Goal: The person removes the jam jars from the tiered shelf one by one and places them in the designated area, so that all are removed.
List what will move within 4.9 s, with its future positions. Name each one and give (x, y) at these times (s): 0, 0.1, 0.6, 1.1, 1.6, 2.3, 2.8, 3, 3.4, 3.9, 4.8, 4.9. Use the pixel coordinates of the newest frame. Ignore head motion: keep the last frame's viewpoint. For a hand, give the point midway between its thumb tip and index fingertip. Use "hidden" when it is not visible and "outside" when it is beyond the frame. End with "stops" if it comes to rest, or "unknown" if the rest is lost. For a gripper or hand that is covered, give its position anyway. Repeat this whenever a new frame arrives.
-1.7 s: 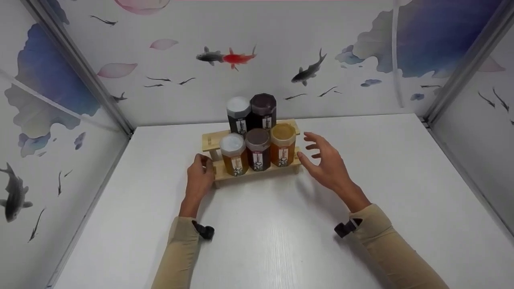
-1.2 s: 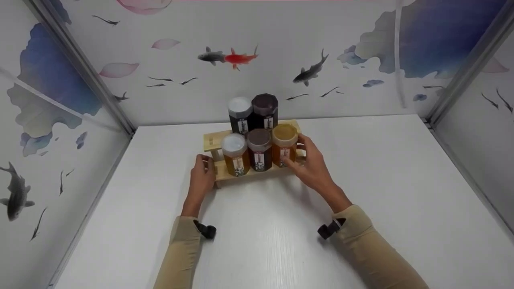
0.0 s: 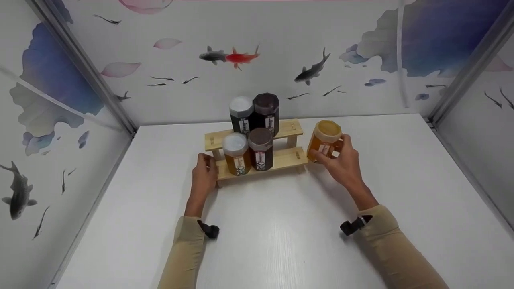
dark red jam jar with brown lid: (261, 149) (261, 149) (261, 149) (261, 149) (261, 149) (261, 149) (262, 149) (264, 150) (276, 148) (321, 135) (346, 143) (346, 142)
right hand: (324, 145) (326, 148) (320, 146) (320, 142) (316, 133) (266, 154) (265, 155) (267, 157) (280, 155) (323, 141) (348, 147) (348, 147)

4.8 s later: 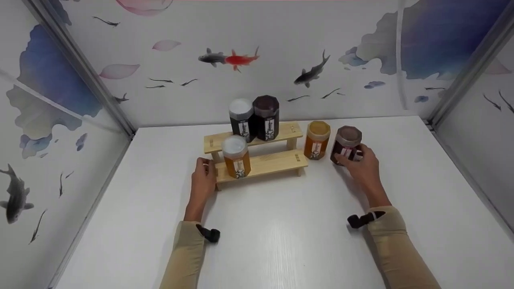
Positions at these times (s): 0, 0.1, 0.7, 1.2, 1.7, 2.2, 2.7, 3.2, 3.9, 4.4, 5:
orange jam jar with white lid: (236, 157) (236, 157) (236, 157) (236, 157) (236, 157) (236, 157) (237, 156) (241, 158) (304, 138) (366, 124) (383, 137)
right hand: (348, 149) (348, 149) (347, 149) (351, 136) (313, 139) (263, 158) (242, 160) (244, 162) (306, 144) (369, 127) (386, 139)

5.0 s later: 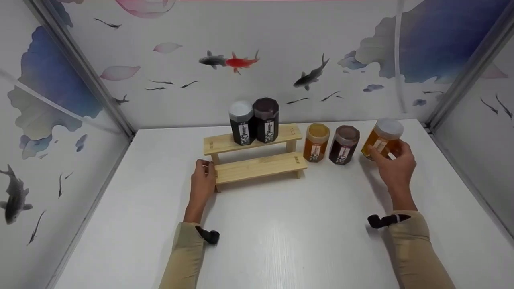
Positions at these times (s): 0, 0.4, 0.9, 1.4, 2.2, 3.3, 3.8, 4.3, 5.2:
orange jam jar with white lid: (381, 140) (369, 148) stops
dark jam jar with purple lid: (266, 120) (266, 120) (266, 120) (266, 120) (266, 120) (267, 120) (267, 120) (277, 131) (331, 158)
right hand: (384, 142) (374, 151) (376, 152) (376, 150) (359, 130) (274, 130) (271, 127) (280, 138) (333, 165)

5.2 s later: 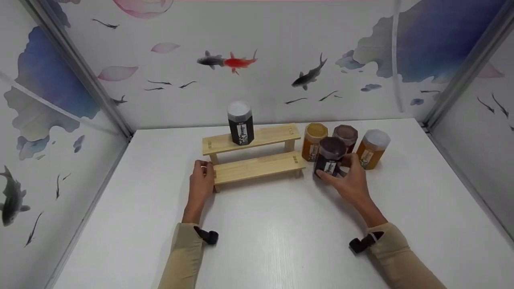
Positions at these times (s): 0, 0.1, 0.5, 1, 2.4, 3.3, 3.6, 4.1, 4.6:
black jam jar with white lid: (241, 124) (241, 124) (241, 124) (241, 124) (241, 124) (241, 123) (241, 123) (243, 127) (258, 138)
right hand: (331, 164) (333, 167) (332, 169) (330, 168) (312, 149) (251, 131) (245, 127) (245, 134) (260, 145)

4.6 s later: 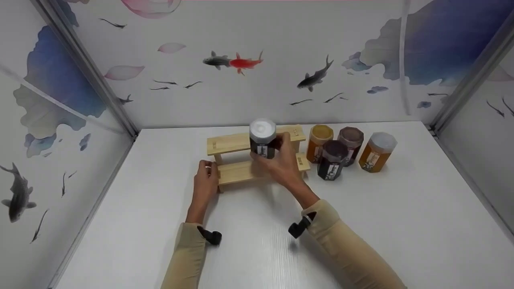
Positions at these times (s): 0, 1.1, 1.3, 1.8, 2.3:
black jam jar with white lid: (263, 139) (373, 141) (372, 150) (359, 169) (359, 171)
right hand: (265, 146) (369, 148) (370, 155) (359, 167) (359, 181)

